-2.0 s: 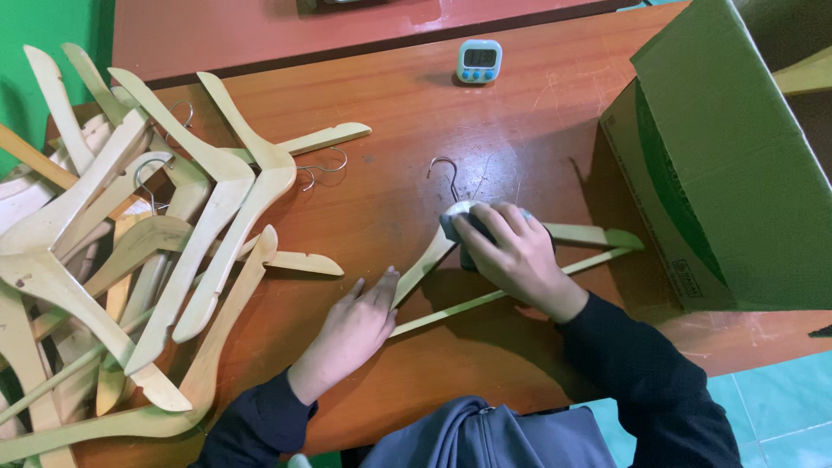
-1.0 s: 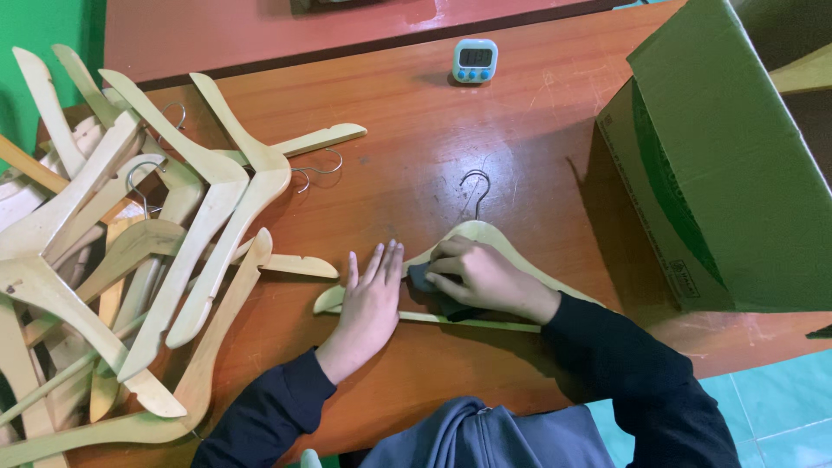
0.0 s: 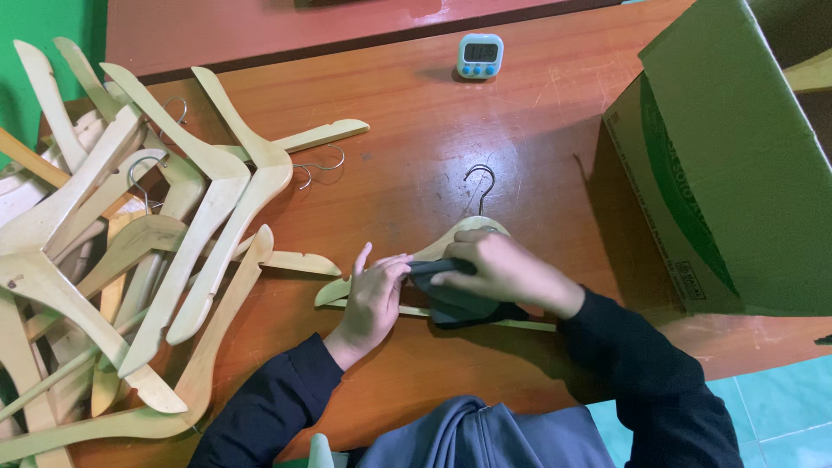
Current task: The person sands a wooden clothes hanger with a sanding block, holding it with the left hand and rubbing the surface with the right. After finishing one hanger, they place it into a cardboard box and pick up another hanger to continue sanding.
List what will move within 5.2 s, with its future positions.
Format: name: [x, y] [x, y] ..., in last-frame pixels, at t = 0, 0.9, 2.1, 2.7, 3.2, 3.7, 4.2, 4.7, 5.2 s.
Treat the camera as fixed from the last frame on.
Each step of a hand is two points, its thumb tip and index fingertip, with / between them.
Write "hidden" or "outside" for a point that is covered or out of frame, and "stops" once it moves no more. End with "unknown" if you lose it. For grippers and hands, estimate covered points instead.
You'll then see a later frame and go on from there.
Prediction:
dark gray sandpaper: [460, 290] [458, 276] [467, 272] [470, 265] [473, 262] [471, 262] [497, 247] [500, 242] [509, 241]
left hand: [398, 275]/[406, 269] [408, 274]/[408, 246] stops
right hand: [442, 286]/[451, 262] [455, 263]/[439, 244] [443, 279]/[429, 263] [444, 270]/[432, 255] [446, 269]/[435, 252] [443, 276]/[431, 260] [458, 251]/[450, 243] [455, 244]/[451, 224] [463, 237]/[464, 227]

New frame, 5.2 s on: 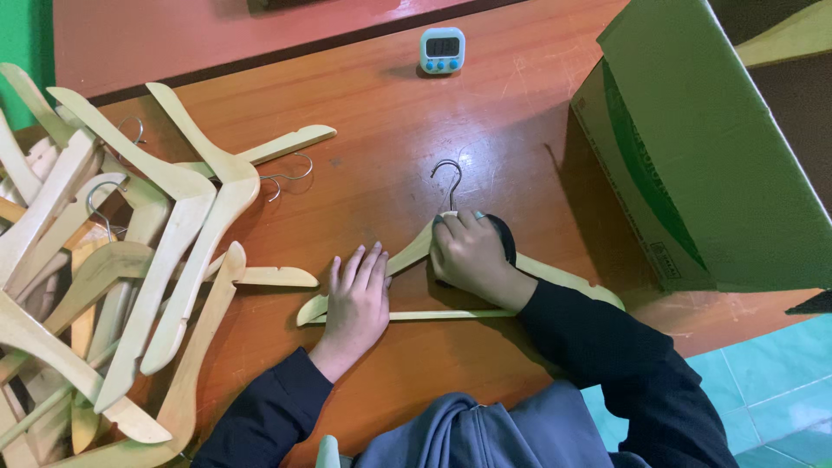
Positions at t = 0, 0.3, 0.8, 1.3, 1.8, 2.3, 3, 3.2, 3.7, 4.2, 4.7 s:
wooden clothes hanger: [455, 256] [455, 256] [455, 256] [456, 256] [456, 257] [455, 257] [453, 247] [454, 246] [449, 243] stops
dark gray sandpaper: [486, 239] [462, 256] [469, 250] [495, 238] [501, 245] [461, 257] [460, 250] [446, 260] [433, 272] [424, 264] [431, 268]
right hand: [441, 238]/[441, 228] [427, 267]/[420, 250] [429, 264]/[424, 251] [450, 232]/[456, 233] [456, 238]/[463, 236] [424, 278]/[419, 265] [425, 267]/[417, 256] [419, 292]/[397, 277] [421, 265]/[410, 248] [411, 254]/[404, 233] [404, 274]/[400, 258]

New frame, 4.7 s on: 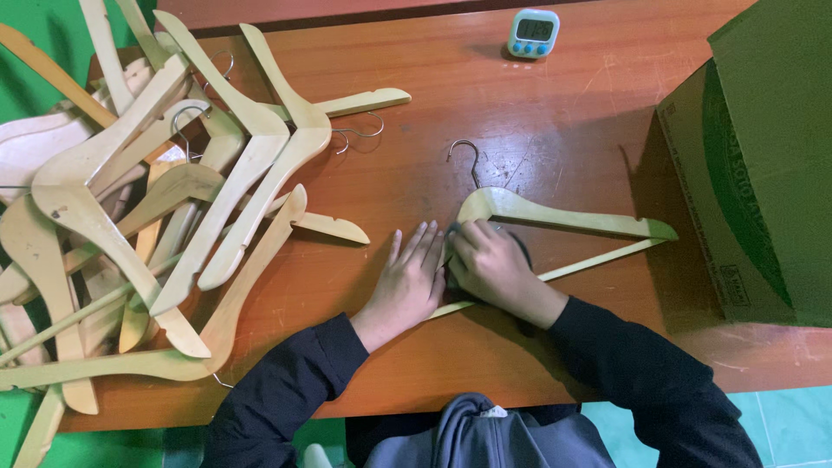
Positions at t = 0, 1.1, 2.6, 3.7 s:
dark gray sandpaper: [485, 255] [477, 243] [509, 220] [499, 252]
right hand: [456, 256]/[455, 239] [464, 236]/[457, 220] [467, 226]/[460, 212] [494, 223]/[490, 215]

